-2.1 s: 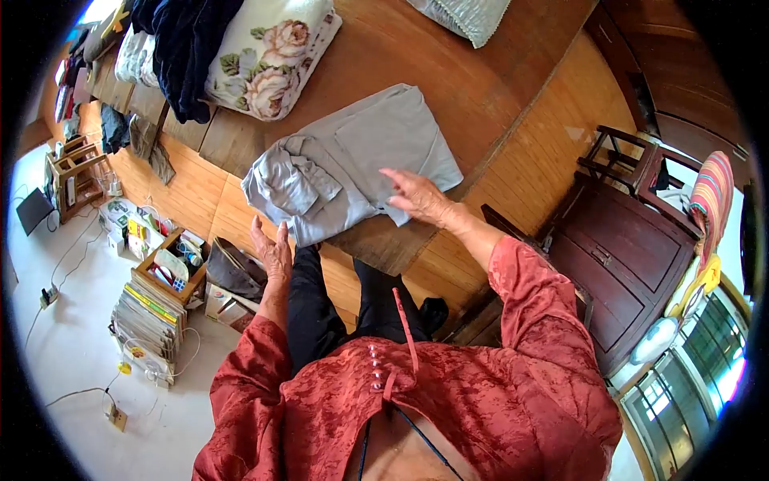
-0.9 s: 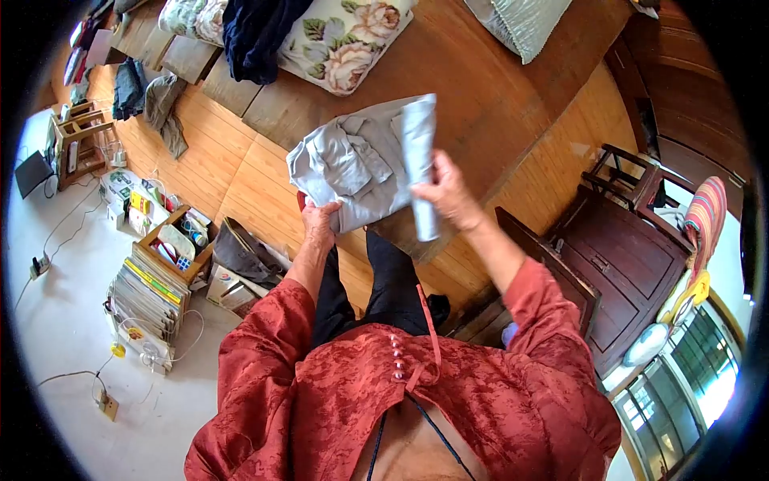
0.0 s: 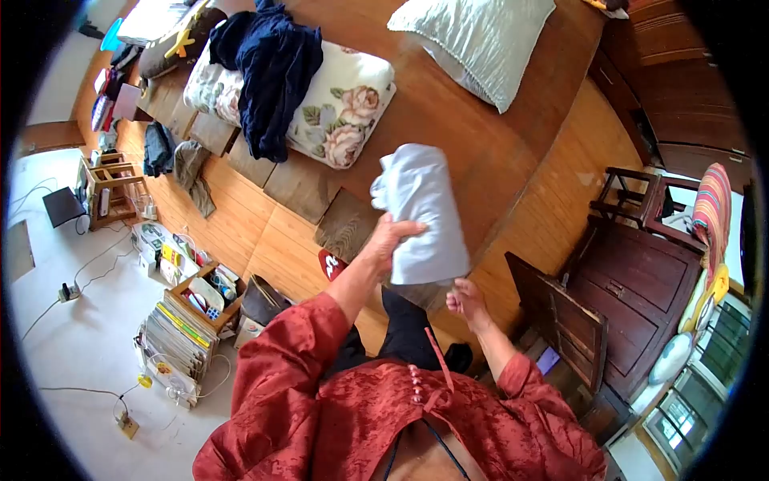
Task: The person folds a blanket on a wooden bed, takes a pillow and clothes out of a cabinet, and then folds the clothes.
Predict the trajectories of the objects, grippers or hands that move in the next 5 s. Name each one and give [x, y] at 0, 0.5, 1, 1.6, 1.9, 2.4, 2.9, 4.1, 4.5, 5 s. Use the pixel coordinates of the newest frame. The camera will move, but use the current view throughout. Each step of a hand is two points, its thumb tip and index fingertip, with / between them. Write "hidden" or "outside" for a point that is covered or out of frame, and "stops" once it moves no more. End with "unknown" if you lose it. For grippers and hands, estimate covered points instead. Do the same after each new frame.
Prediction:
light gray garment: [423, 214] [459, 153] stops
navy long-sleeved shirt: [270, 72] [270, 72] [262, 55] [339, 206] [330, 210] [373, 234] [373, 246] [366, 149] [355, 151] [341, 179]
left hand: [426, 227]/[429, 209] [390, 160]/[375, 140] [257, 68]/[258, 55] [290, 307]/[304, 286] [279, 232]/[293, 234] [225, 208]/[238, 215] [221, 230]/[232, 229] [234, 57]/[241, 58] [308, 186]/[305, 173] [281, 207]/[291, 195]
right hand: [455, 290]/[454, 281] [477, 302]/[476, 296] [405, 295]/[409, 289] [381, 224]/[349, 216] [329, 261]/[325, 245] [435, 261]/[418, 245] [441, 270]/[426, 250] [449, 268]/[442, 257] [438, 274]/[432, 265] [467, 274]/[460, 260]

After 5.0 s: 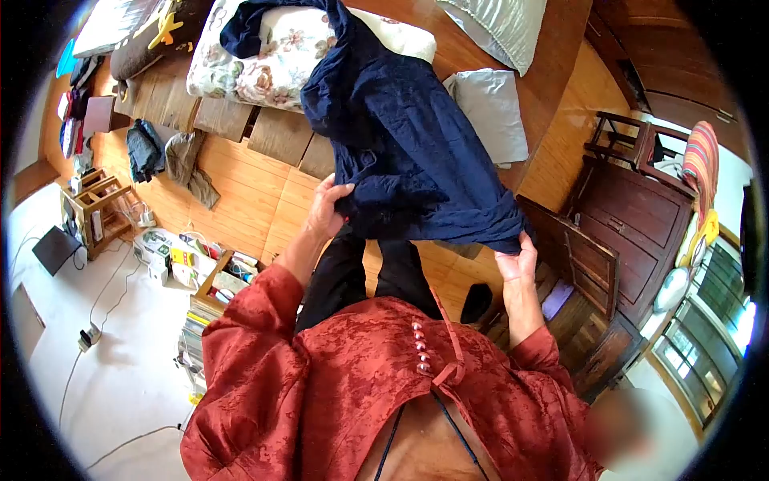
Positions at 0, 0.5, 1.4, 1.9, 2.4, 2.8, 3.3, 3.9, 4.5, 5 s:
navy long-sleeved shirt: [402, 150] [400, 170] [415, 170] [419, 171] [421, 181] [395, 172] [365, 153] [373, 147] [381, 138] [347, 227]
left hand: [352, 186]/[358, 172] [332, 241]/[336, 233] [338, 252]/[330, 241] [334, 257]/[334, 244] [339, 279]/[334, 270] [342, 241]/[336, 234] [338, 247]/[326, 237] [326, 182]/[329, 167] [330, 140]/[320, 138] [302, 267]/[300, 251]
right hand: [520, 226]/[512, 214] [491, 243]/[486, 243] [499, 227]/[496, 225] [538, 268]/[532, 264] [605, 181]/[601, 179] [461, 142]/[458, 114] [366, 201]/[357, 195] [407, 171]/[404, 166] [418, 135]/[417, 127] [368, 201]/[367, 181]

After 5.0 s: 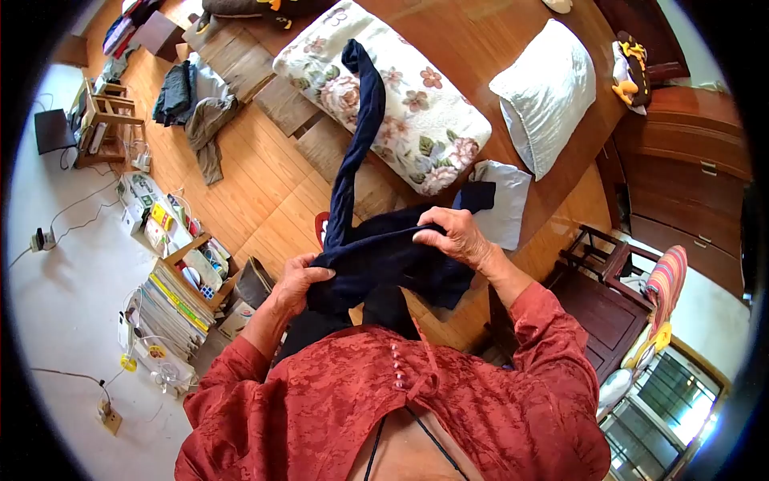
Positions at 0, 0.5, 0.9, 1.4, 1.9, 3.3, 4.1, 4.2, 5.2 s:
navy long-sleeved shirt: [390, 253] [361, 254] [344, 234] [352, 271] [467, 348] [534, 386] [550, 374] [554, 372] [499, 277]
left hand: [332, 274]/[332, 259] [319, 307]/[317, 283] [324, 320]/[325, 286] [303, 367]/[300, 334] [355, 430]/[363, 430] [576, 449]/[598, 444] [560, 439]/[586, 421] [569, 421]/[592, 407] [424, 313]/[453, 266]
right hand: [420, 238]/[424, 222] [417, 210]/[410, 206] [365, 165]/[328, 148] [406, 201]/[388, 195] [536, 299]/[537, 294] [485, 351]/[500, 339] [538, 357]/[540, 349] [547, 353]/[549, 347] [437, 307]/[435, 288]

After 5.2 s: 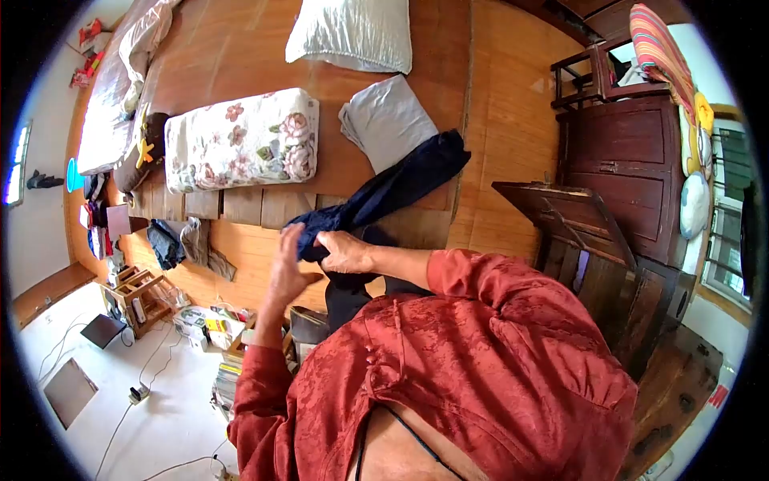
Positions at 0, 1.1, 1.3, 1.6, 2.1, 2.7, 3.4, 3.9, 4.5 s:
navy long-sleeved shirt: [379, 195] [368, 199] [362, 201] [349, 214] [328, 261] [279, 275] [356, 224] [357, 226] [345, 242]
left hand: [321, 276]/[302, 226] [315, 281]/[306, 275] [313, 281]/[303, 273] [288, 299]/[277, 281] [230, 307]/[229, 297] [170, 320]/[165, 306] [318, 305]/[313, 295] [308, 308]/[303, 297] [308, 289]/[297, 269]
right hand: [323, 266]/[320, 250] [449, 156]/[445, 152] [442, 146]/[429, 133] [449, 152]/[446, 151] [470, 219]/[469, 213] [464, 181]/[461, 176] [460, 233]/[459, 229] [461, 235]/[458, 232] [317, 306]/[308, 274]

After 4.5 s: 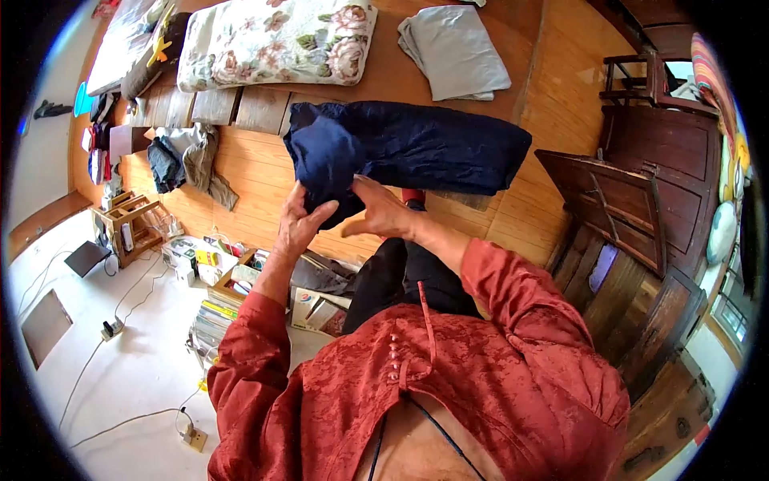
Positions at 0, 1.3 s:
navy long-sleeved shirt: [399, 147] [371, 157]
left hand: [336, 202]/[325, 173] [320, 223]/[323, 217]
right hand: [343, 229]/[338, 183] [365, 234]/[354, 224]

